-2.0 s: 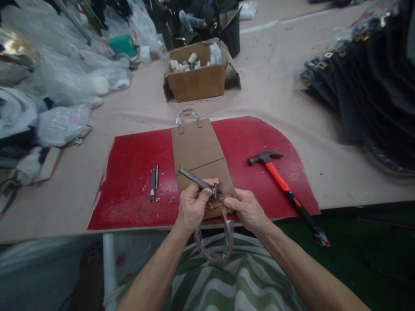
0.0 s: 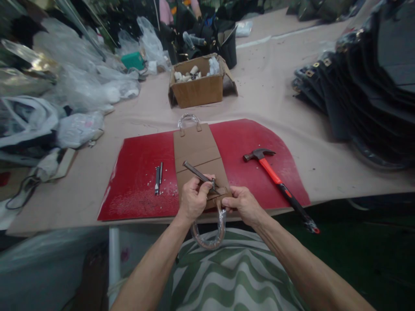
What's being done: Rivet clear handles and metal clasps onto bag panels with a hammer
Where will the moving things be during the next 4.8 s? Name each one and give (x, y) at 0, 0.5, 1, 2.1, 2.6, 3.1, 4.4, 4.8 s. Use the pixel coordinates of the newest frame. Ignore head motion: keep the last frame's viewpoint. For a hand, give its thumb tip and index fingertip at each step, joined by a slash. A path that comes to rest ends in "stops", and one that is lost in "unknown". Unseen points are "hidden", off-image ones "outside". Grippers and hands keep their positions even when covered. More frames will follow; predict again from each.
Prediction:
claw hammer with red and black handle: (277, 181) (277, 181) (277, 181) (277, 179) (286, 178) (318, 199) (274, 182) (274, 182)
T-shaped pronged metal punch: (199, 175) (200, 175) (208, 174) (218, 180) (220, 182) (222, 180) hidden (135, 177)
left hand: (210, 181)/(212, 178) (210, 184)/(213, 179) (214, 182)/(217, 178) (221, 188)/(223, 188) stops
right hand: (222, 202)/(220, 200) (220, 200)/(220, 199) (221, 197)/(221, 198) (269, 182)/(272, 179) (275, 168)/(276, 178) (281, 191)/(288, 202) (220, 212)/(228, 205) (223, 196)/(225, 196)

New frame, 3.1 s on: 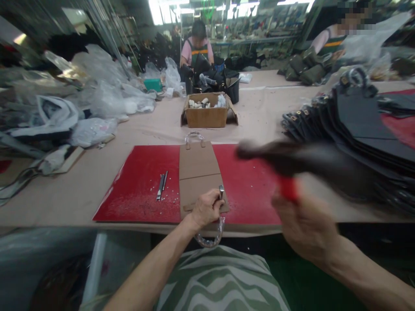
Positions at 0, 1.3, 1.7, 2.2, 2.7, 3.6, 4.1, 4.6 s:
claw hammer with red and black handle: (295, 207) (265, 201) stops
T-shaped pronged metal punch: (222, 193) hidden (142, 182) stops
flat dark chisel punch: (160, 187) (160, 187) (160, 187) (160, 187) (160, 187) (160, 187) (157, 184) (153, 182)
right hand: (270, 196)/(274, 208) (217, 223)/(224, 218) (221, 208)/(222, 209) (219, 207)/(215, 207) (223, 210)/(221, 212) (217, 211)/(216, 204) unknown

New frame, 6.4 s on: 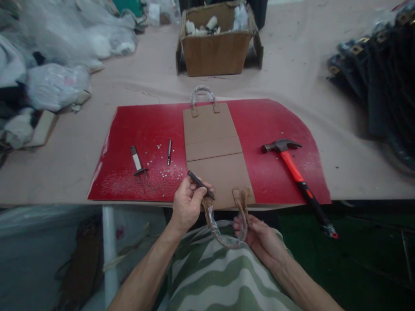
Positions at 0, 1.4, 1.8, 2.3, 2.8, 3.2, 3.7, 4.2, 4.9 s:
tan bag panel with handles: (216, 156) (218, 152) (218, 152) (218, 154) (216, 152) (215, 152) (215, 153) (211, 147) (209, 147)
flat dark chisel punch: (200, 184) (201, 180) (201, 181) (203, 185) (200, 182) (203, 182) (204, 184) (205, 169) (209, 178)
left hand: (206, 186)/(201, 182) (207, 181)/(201, 177) (208, 182)/(202, 179) (210, 187)/(209, 184) (207, 184)/(204, 181) (212, 184)/(207, 180) (212, 185)/(209, 182) (211, 172)/(210, 167) (215, 183)/(217, 179)
right hand: (246, 218)/(243, 215) (224, 199)/(220, 218) (221, 199)/(218, 218) (219, 202)/(218, 218) (218, 199)/(216, 216) (217, 200)/(214, 215) (217, 200)/(215, 217) (209, 204)/(205, 202) (292, 195)/(290, 193)

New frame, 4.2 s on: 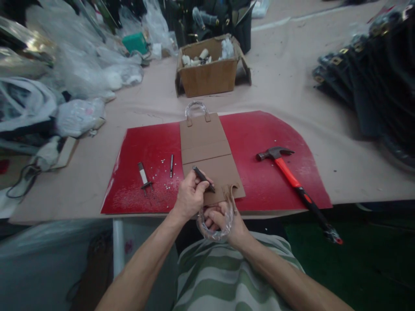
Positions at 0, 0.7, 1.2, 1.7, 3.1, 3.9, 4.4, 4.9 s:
claw hammer with red and black handle: (295, 184) (295, 184) (302, 195) (287, 216) (239, 182) (240, 183) (241, 184) (267, 182)
flat dark chisel punch: (204, 180) (215, 196) (212, 211) (204, 215) (196, 190) (204, 188) (204, 195) (196, 211)
left hand: (208, 181)/(207, 178) (213, 192)/(214, 188) (215, 194)/(217, 190) (214, 195)/(218, 191) (202, 191)/(201, 186) (208, 192)/(208, 188) stops
right hand: (208, 212)/(205, 210) (287, 200)/(287, 199) (288, 189)/(289, 187) (273, 214)/(285, 222) (229, 183)/(235, 183) (229, 183)/(236, 183) (230, 183)/(236, 183) (248, 179)/(262, 191)

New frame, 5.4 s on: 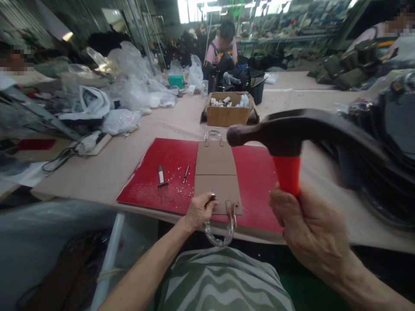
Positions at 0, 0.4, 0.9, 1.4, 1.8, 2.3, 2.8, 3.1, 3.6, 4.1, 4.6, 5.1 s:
claw hammer with red and black handle: (292, 203) (267, 210) (243, 197) (241, 196) (241, 198) (241, 198) (241, 198) (248, 194) (301, 212) (267, 213) (271, 204) (274, 195)
flat dark chisel punch: (212, 198) (213, 196) (210, 195) (182, 169) (172, 170) stops
thin round metal punch: (186, 174) (186, 174) (186, 174) (186, 174) (190, 172) (213, 195) (215, 196) (217, 202) (218, 199) (218, 201) (201, 183) (188, 167)
left hand: (216, 202)/(217, 200) (217, 202)/(217, 201) (213, 196)/(213, 195) (185, 169)/(180, 169) (194, 171)/(191, 172) (216, 192)/(214, 192) (216, 196)/(219, 196) (219, 202)/(222, 202) (219, 203)/(221, 202) (220, 204)/(224, 205) (201, 142)/(200, 135) (191, 166)/(191, 170)
right hand: (267, 197)/(270, 209) (259, 208)/(261, 217) (235, 194)/(240, 197) (234, 196)/(240, 196) (234, 196)/(240, 197) (235, 197)/(240, 196) (235, 196)/(240, 197) (244, 189)/(248, 199) (271, 206)/(272, 216) (259, 210)/(263, 221) (228, 149)/(237, 125) (233, 214)/(230, 202)

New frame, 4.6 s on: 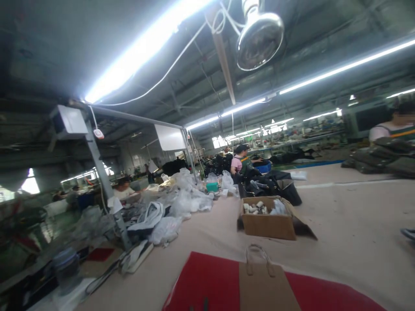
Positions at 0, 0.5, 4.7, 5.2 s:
tan bag panel with handles: (267, 294) (267, 294) hidden outside
left hand: (236, 278)/(233, 265) outside unknown
right hand: (274, 292)/(274, 251) outside unknown

